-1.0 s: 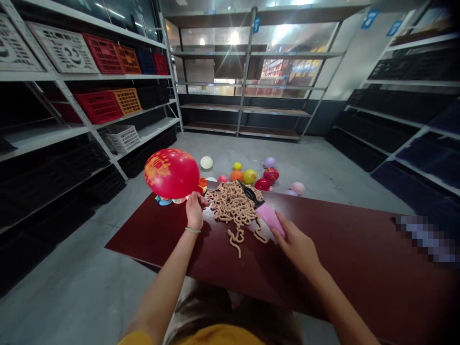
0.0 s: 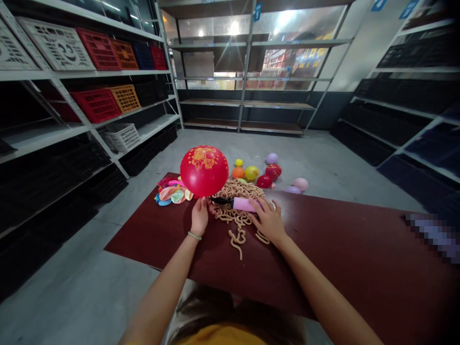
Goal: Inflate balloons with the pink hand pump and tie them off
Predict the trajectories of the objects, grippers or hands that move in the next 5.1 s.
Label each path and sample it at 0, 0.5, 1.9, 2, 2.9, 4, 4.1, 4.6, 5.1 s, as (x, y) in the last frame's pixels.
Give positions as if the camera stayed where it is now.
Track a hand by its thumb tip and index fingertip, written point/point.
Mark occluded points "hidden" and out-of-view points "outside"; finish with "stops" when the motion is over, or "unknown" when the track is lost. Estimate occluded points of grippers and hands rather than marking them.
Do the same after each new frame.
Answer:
red balloon with gold print: (204, 171) (245, 167) (310, 209) (310, 210) (308, 203) (271, 185) (266, 186) (261, 182) (228, 169)
left hand: (205, 196)/(209, 204) (235, 197)/(231, 207) (258, 211)/(253, 218) (258, 214)/(251, 217) (249, 218)/(252, 219) (235, 221)/(231, 220) (234, 225)/(230, 221) (230, 221)/(229, 220) (220, 205)/(219, 207)
right hand: (251, 213)/(250, 199) (251, 209)/(240, 190) (265, 212)/(262, 210) (265, 212)/(264, 211) (261, 216)/(260, 212) (238, 210)/(235, 208) (236, 211)/(233, 209) (232, 210)/(231, 206) (242, 222)/(234, 216)

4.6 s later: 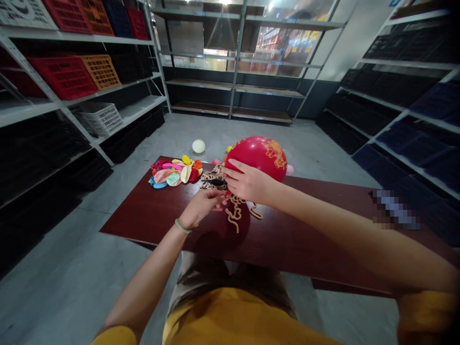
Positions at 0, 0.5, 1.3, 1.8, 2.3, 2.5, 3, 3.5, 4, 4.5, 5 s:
red balloon with gold print: (259, 161) (226, 148) (251, 153) (279, 163) (269, 192) (268, 193) (275, 206) (273, 165) (256, 140) (256, 136) (265, 148)
short piece of beige string: hidden hidden (268, 202) (251, 168) (237, 177) (237, 176) (246, 182) (246, 182) (241, 180) (241, 180) (250, 180)
left hand: (229, 197)/(228, 197) (219, 183)/(218, 186) (238, 186)/(235, 189) (246, 191)/(245, 198) (239, 186)/(240, 187) (239, 185)/(240, 189) (250, 186)/(247, 193) (247, 183)/(248, 186) (242, 176)/(242, 178) (243, 176)/(243, 178) (249, 177)/(250, 182)
right hand: (231, 187)/(229, 185) (240, 199)/(232, 194) (268, 196)/(266, 199) (249, 155)/(249, 158) (240, 169)/(239, 174) (242, 170)/(241, 174) (252, 179)/(249, 180) (257, 186)/(253, 191) (255, 192)/(249, 192) (248, 193)/(243, 193) (257, 193)/(258, 188)

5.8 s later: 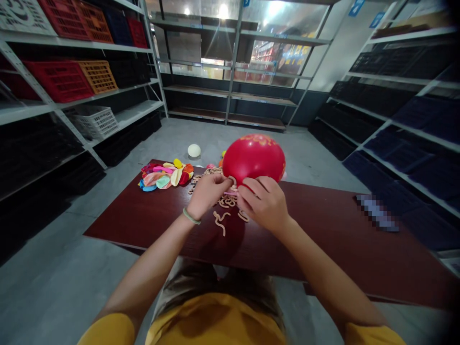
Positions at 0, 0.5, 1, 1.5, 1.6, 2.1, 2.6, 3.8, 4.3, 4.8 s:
red balloon with gold print: (254, 161) (246, 161) (244, 166) (247, 158) (249, 157) (269, 162) (255, 237) (259, 233) (252, 233) (249, 221)
short piece of beige string: (234, 184) (241, 185) (237, 183) (237, 181) (238, 183) (239, 186) (255, 194) (244, 201) (231, 204) (234, 198)
left hand: (232, 181)/(232, 189) (239, 183)/(238, 192) (238, 182)/(237, 188) (229, 179)/(229, 183) (230, 181)/(229, 185) (238, 191)/(234, 196) (241, 200)/(243, 193) (240, 206)/(235, 215) (239, 215)/(233, 221) (235, 201)/(234, 211)
right hand: (239, 193)/(238, 192) (252, 185)/(240, 180) (249, 188)/(242, 188) (254, 186)/(247, 188) (254, 187)/(247, 189) (246, 179)/(242, 183) (269, 188)/(264, 188) (255, 194)/(246, 192) (226, 193)/(221, 191) (238, 198)/(235, 198)

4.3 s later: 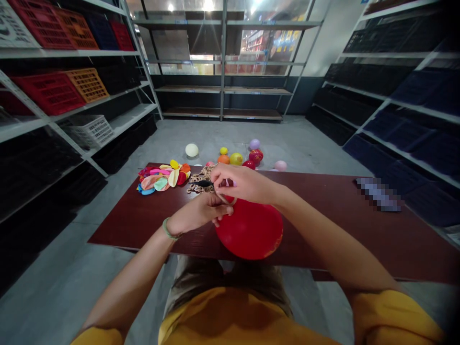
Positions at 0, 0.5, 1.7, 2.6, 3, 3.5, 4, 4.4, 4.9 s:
red balloon with gold print: (249, 226) (245, 214) (233, 206) (227, 201) (227, 204) (231, 212) (228, 205) (239, 153) (246, 160)
short piece of beige string: (226, 199) (229, 194) (215, 197) (204, 195) (205, 195) (209, 194) (214, 194) (216, 181) hidden
left hand: (234, 209)/(230, 216) (230, 196)/(230, 206) (224, 196)/(219, 199) (209, 194)/(206, 192) (210, 196)/(207, 193) (209, 192)/(207, 192) (208, 190)/(208, 191) (218, 181)/(215, 183) (248, 199)/(247, 202)
right hand: (220, 189)/(214, 187) (233, 193)/(230, 193) (224, 193)/(222, 195) (215, 188)/(211, 191) (215, 191)/(214, 195) (224, 188)/(223, 193) (232, 190)/(228, 194) (250, 177)/(268, 147) (257, 177)/(275, 155)

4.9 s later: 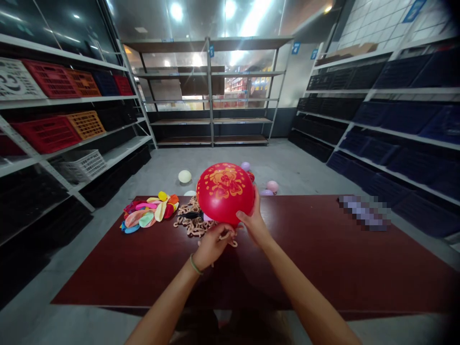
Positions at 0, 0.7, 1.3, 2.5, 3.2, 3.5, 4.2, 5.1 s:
red balloon with gold print: (226, 194) (235, 145) (222, 184) stops
pink hand pump: (207, 218) (207, 218) (207, 218) (207, 218) (207, 218) (207, 218) (216, 235) (215, 241)
pale yellow balloon: (160, 212) (160, 212) (160, 212) (180, 211) (206, 213) (194, 217) (176, 215) (185, 212)
left hand: (233, 231)/(233, 235) (209, 182)/(207, 177) (168, 208)/(171, 206) (162, 217)/(166, 217) (216, 225)/(216, 225) (196, 220)/(201, 222) (177, 211)/(181, 207) (190, 208)/(195, 208)
right hand: (237, 210)/(255, 184) (243, 167)/(252, 160) (202, 198)/(200, 195) (182, 207)/(183, 201) (208, 215)/(213, 214) (210, 206)/(208, 202) (231, 245)/(222, 226) (227, 252)/(218, 230)

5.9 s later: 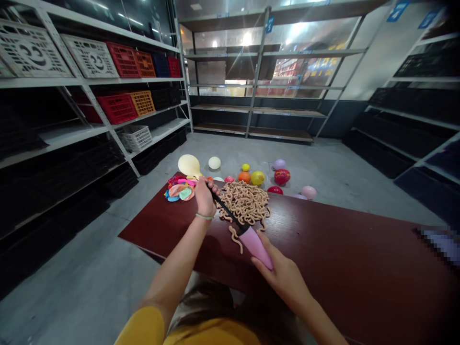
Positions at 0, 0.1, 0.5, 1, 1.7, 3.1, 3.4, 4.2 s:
pink hand pump: (252, 242) (246, 235) (245, 242) (245, 240) (246, 239) (248, 235) (244, 236) (242, 234)
pale yellow balloon: (189, 166) (203, 168) (194, 157) (212, 179) (212, 171) (197, 163) (203, 176) (208, 168)
left hand: (206, 175)/(209, 182) (215, 180)/(218, 187) (206, 170)/(208, 178) (223, 188)/(225, 196) (220, 188)/(222, 197) (215, 181)/(218, 190) (216, 184)/(219, 192) (220, 186)/(223, 194)
right hand: (257, 255)/(257, 229) (251, 248)/(252, 224) (249, 260)/(250, 232) (244, 250)/(246, 225) (245, 250)/(246, 225) (251, 249)/(252, 225) (250, 251)/(251, 226) (249, 247)/(249, 223)

